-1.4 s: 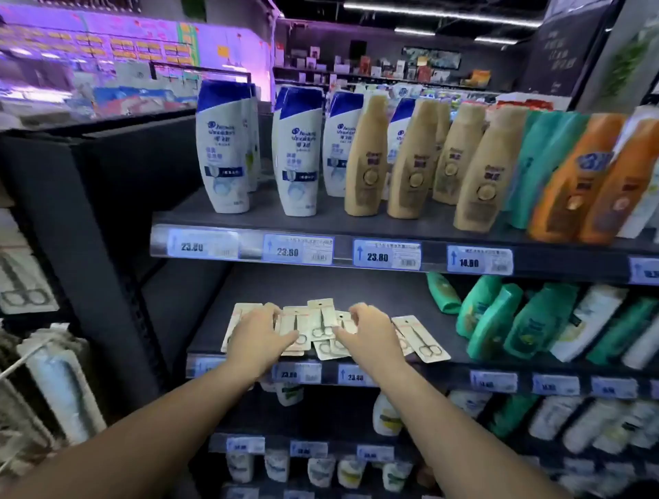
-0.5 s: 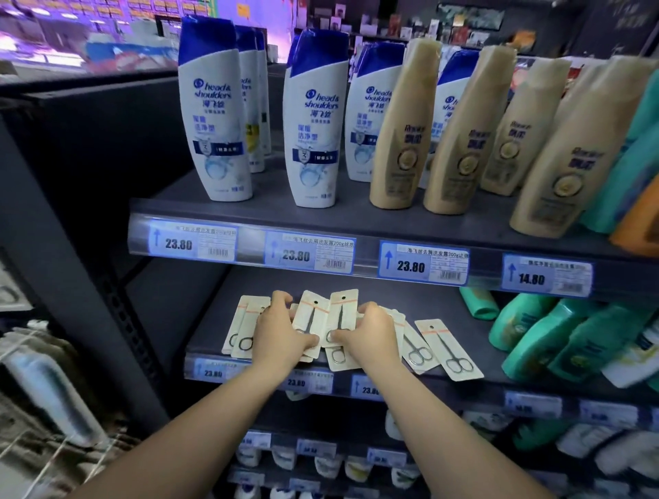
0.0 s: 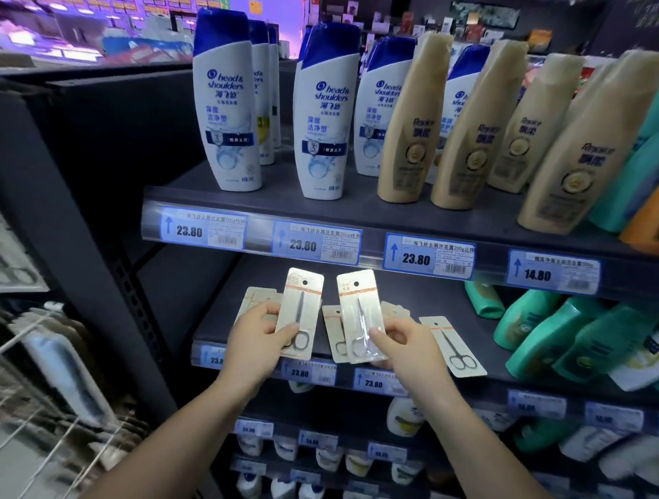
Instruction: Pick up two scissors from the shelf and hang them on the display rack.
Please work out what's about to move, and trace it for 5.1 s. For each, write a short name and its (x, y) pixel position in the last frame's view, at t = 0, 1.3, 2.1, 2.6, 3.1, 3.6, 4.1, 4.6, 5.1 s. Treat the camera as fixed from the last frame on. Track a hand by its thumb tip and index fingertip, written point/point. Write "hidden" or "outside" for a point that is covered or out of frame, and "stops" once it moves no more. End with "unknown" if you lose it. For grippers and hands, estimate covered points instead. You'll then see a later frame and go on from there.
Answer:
carded small scissors: (300, 314) outside outside outside outside outside outside stops
carded small scissors: (361, 316) outside outside outside outside outside outside stops
left hand: (295, 327)/(292, 318) outside outside outside outside outside outside (252, 358)/(264, 321) (378, 344)/(357, 317)
right hand: (375, 329)/(365, 337) outside outside outside outside outside/(8, 282) (66, 345)/(123, 305) (334, 388)/(374, 362) (431, 350)/(449, 337)

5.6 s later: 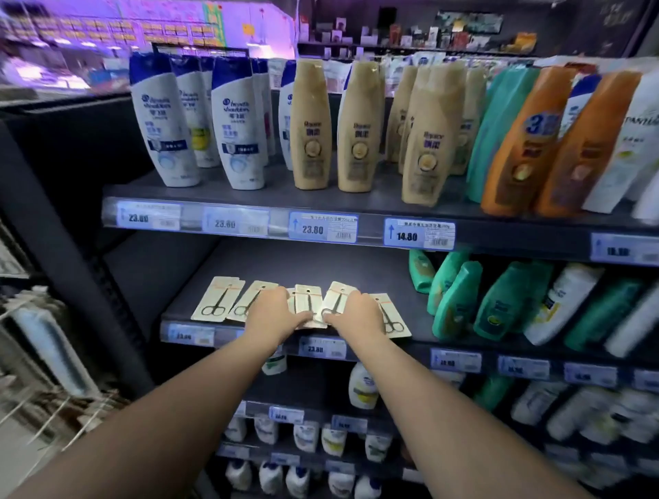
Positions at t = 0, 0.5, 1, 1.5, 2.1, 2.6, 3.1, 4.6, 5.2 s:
carded small scissors: (308, 306) (307, 304) (303, 302) (290, 288) (189, 318) outside outside outside outside
carded small scissors: (336, 301) (341, 298) (342, 296) (345, 288) (249, 314) (51, 322) outside outside outside
left hand: (314, 312)/(288, 306) (304, 317)/(281, 315) (297, 316)/(278, 316) (287, 308)/(278, 301) (186, 349)/(183, 339) outside outside outside outside
right hand: (324, 313)/(348, 305) (327, 309)/(351, 304) (339, 317)/(353, 306) (351, 307)/(349, 302) (261, 337)/(258, 336) (58, 349)/(53, 345) outside outside outside

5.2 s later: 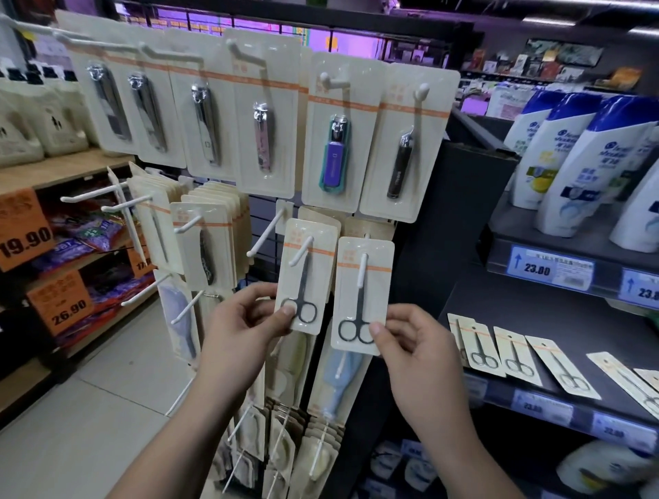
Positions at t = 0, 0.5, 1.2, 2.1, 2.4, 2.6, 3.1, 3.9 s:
carded small scissors: (306, 276) (310, 259) (318, 240) stops
carded small scissors: (361, 295) (362, 272) (366, 253) stops
carded small scissors: (623, 379) (623, 379) (623, 379) (623, 379) (623, 379) (623, 379) (623, 369) (625, 356)
left hand: (291, 309)/(291, 294) (295, 290)/(297, 282) (311, 312)/(296, 293) (645, 423)/(614, 391) outside/(649, 386) outside/(644, 387) (648, 385)/(615, 371) (650, 385)/(640, 380)
right hand: (371, 322)/(373, 317) (372, 298)/(372, 295) (394, 327)/(406, 301) outside outside outside outside outside

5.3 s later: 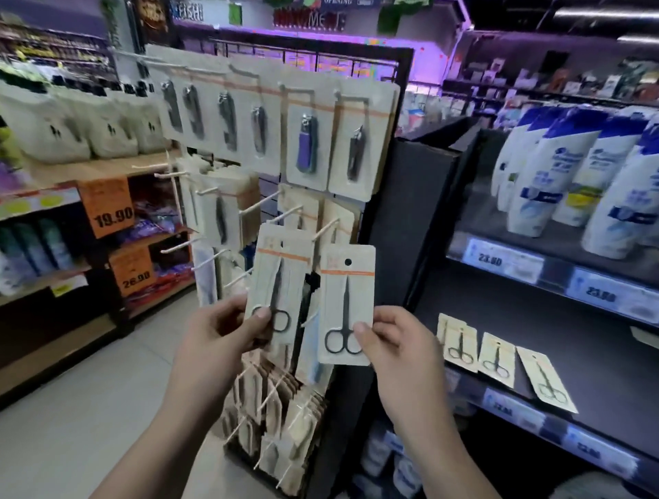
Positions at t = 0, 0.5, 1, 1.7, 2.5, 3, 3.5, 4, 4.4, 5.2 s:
carded small scissors: (278, 284) (256, 257) (255, 253) (271, 249) (294, 237) (297, 226) stops
carded small scissors: (346, 305) (307, 277) (301, 273) (304, 276) (333, 250) (335, 234) stops
carded small scissors: (460, 346) (460, 346) (460, 346) (460, 346) (460, 346) (460, 346) (460, 346) (460, 346) (462, 343) (469, 334)
left hand: (267, 312)/(276, 308) (243, 285)/(249, 278) (241, 279)/(252, 273) (259, 274)/(267, 268) (285, 260)/(289, 263) (280, 276)/(270, 251) (411, 356)/(407, 320) (482, 364)/(461, 338) (481, 361)/(455, 345) (473, 356)/(469, 348)
right hand: (355, 322)/(358, 316) (314, 298)/(316, 294) (309, 296)/(308, 289) (313, 300)/(312, 294) (341, 268)/(345, 264) (348, 289)/(374, 270) (456, 360)/(486, 341) (565, 397)/(579, 380) (538, 386)/(564, 390) (574, 391)/(586, 384)

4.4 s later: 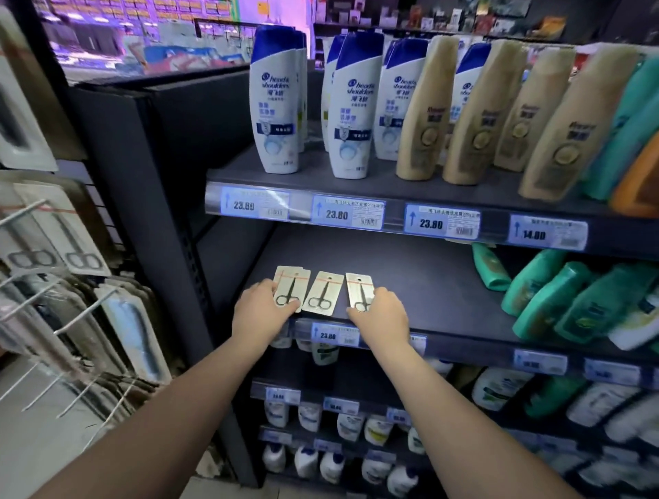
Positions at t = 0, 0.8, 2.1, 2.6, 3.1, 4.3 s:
carded small scissors: (291, 289) (291, 280) outside outside outside outside
carded small scissors: (361, 293) (364, 291) (8, 286) (18, 282) (23, 285) (60, 256)
left hand: (299, 302)/(280, 293) (286, 301)/(283, 293) outside outside outside outside
right hand: (349, 307)/(372, 302) (372, 302)/(380, 293) outside (2, 303)/outside (9, 307)/outside (54, 273)/(44, 271)

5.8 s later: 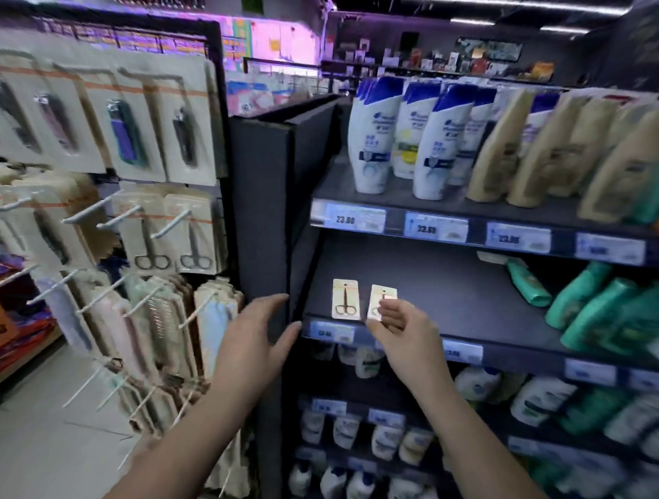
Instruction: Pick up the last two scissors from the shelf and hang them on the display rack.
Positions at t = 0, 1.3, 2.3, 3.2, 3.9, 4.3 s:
carded small scissors: (346, 299) (350, 297) (353, 294) (300, 312) (118, 279) (110, 273)
carded small scissors: (381, 302) (386, 302) (390, 296) (353, 301) (184, 281) (165, 283)
left hand: (297, 327)/(284, 302) (364, 309)/(339, 301) (358, 307)/(343, 290) (299, 334)/(304, 326) (101, 298)/(101, 289) (81, 291)/(86, 285)
right hand: (370, 319)/(380, 303) (379, 308)/(403, 303) (383, 310)/(398, 308) (365, 320)/(366, 318) (192, 308)/(182, 303) (171, 311)/(160, 302)

